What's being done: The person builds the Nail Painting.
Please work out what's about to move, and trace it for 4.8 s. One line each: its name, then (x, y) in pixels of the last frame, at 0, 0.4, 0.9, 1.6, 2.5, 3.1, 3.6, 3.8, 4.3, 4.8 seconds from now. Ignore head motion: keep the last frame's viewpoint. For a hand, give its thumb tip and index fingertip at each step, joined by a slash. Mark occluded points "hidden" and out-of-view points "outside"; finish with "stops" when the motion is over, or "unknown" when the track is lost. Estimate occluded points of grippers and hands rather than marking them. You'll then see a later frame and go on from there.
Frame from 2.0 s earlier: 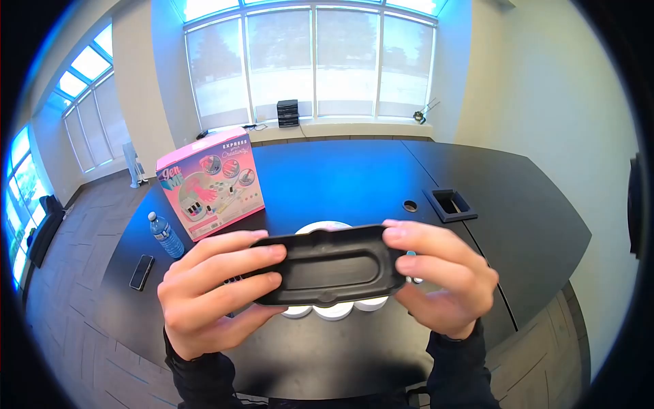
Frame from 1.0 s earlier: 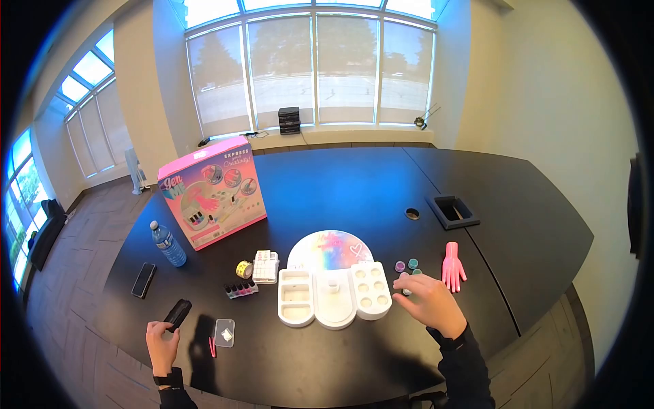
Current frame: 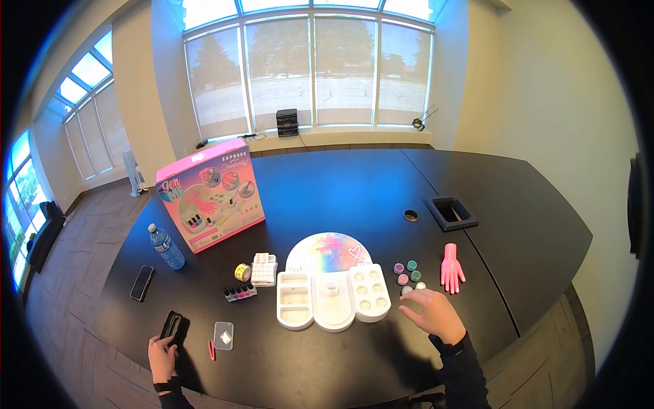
holographic semicircular backdrop panel: (328, 254) (328, 254) (328, 254) (328, 254) (332, 252) (330, 250) (328, 231) (328, 232) (330, 241) (330, 249)
left hand: (174, 347)/(167, 335) (172, 333)/(165, 323) (239, 289)/(233, 273) (292, 227)/(282, 234) (302, 233)/(291, 247) (298, 232)/(292, 244) (282, 221)/(285, 231) (277, 224)/(284, 240) (277, 244)/(282, 246) (280, 253)/(283, 255)
right hand: (402, 306)/(404, 298) (404, 299)/(406, 287) (392, 265)/(392, 252) (369, 227)/(372, 235) (362, 228)/(367, 237) (361, 226)/(365, 236) (369, 214)/(365, 223) (372, 216)/(366, 225) (378, 230)/(372, 234) (379, 240)/(373, 242)

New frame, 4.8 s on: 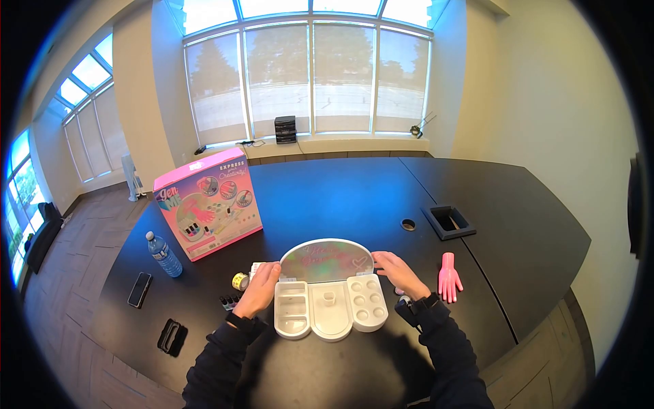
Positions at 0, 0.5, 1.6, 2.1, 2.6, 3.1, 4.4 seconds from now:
pink practice hand: (449, 277) (449, 277) (449, 277) (449, 277) (447, 276) (446, 277) (361, 287)
left hand: (277, 264)/(279, 265) (279, 268)/(280, 269) (280, 273)/(278, 269) (287, 295)/(278, 277) (292, 317)/(286, 294) (293, 325)/(287, 303) (336, 328)/(334, 294)
right hand: (375, 251)/(370, 252) (375, 256)/(369, 258) (379, 258)/(373, 258) (411, 259)/(411, 252) (440, 274)/(448, 260) (435, 290)/(451, 267) (353, 310)/(366, 270)

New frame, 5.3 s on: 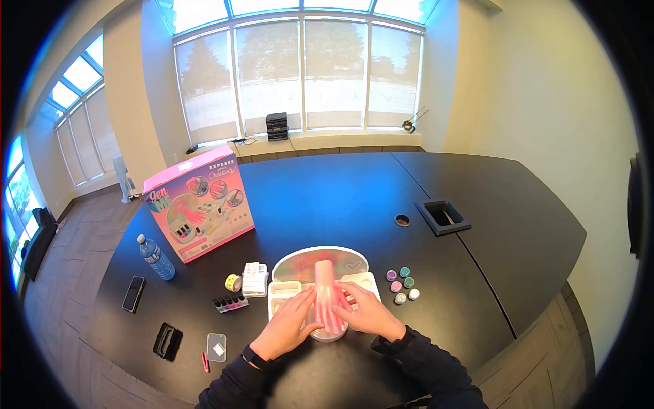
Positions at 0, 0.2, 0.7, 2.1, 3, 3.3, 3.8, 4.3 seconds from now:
left hand: (322, 324)/(316, 288) (320, 323)/(315, 287) (318, 323)/(312, 290) (317, 322)/(311, 292) (323, 308)/(319, 288) (311, 307)/(309, 286) (261, 290)/(258, 278) (253, 274)/(251, 259)
right hand: (332, 306)/(335, 283) (332, 305)/(334, 283) (329, 308)/(332, 287) (328, 312)/(330, 293) (335, 313)/(338, 290) (353, 308)/(355, 286) (383, 302)/(386, 285) (394, 298)/(397, 284)

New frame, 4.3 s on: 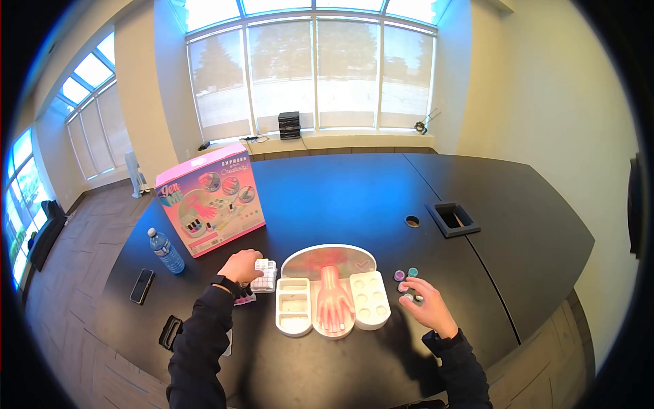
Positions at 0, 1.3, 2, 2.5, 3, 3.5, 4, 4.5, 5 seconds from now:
nail adhesive tab sheets: (264, 274) (262, 272) (255, 263) (214, 263) (215, 281) (214, 283) stops
left hand: (262, 270)/(261, 254) (261, 277)/(261, 253) (254, 262)/(249, 242) (212, 261)/(203, 246) (212, 278)/(203, 273) (214, 277)/(201, 270) (255, 267)/(249, 244) (269, 286)/(265, 255) (271, 286)/(266, 250)

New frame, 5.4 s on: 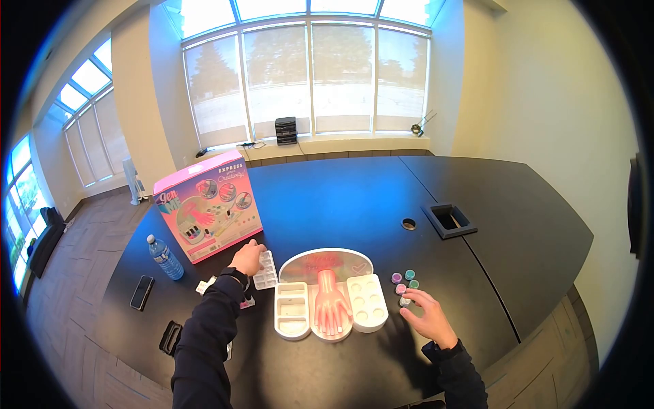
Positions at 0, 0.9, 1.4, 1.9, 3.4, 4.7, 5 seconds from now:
white tray of false nails: (265, 271) (258, 261) (275, 277) (289, 278) stops
left hand: (261, 269)/(264, 248) (248, 250)/(253, 245) (263, 266)/(270, 262) (280, 267)/(284, 264) (229, 272)/(225, 264) (210, 294)/(194, 275) (208, 290)/(194, 270)
right hand: (401, 309)/(404, 294) (391, 317)/(392, 302) (386, 322)/(387, 310) stops

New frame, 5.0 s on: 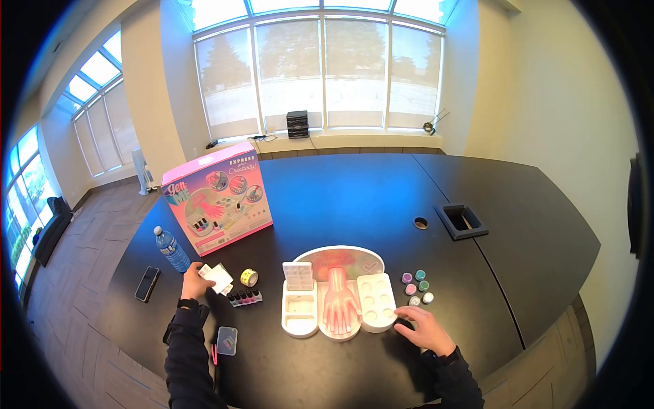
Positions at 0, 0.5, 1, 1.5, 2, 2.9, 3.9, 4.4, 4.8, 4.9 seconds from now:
nail adhesive tab sheets: (216, 277) (214, 269) (234, 257) (287, 274) (296, 275) stops
left hand: (214, 283)/(200, 262) (207, 266)/(204, 255) (218, 253)/(217, 238) (272, 268)/(275, 256) (282, 269)/(283, 261) (287, 274)/(287, 265) (288, 280)/(284, 274) (284, 281)/(282, 277) stops

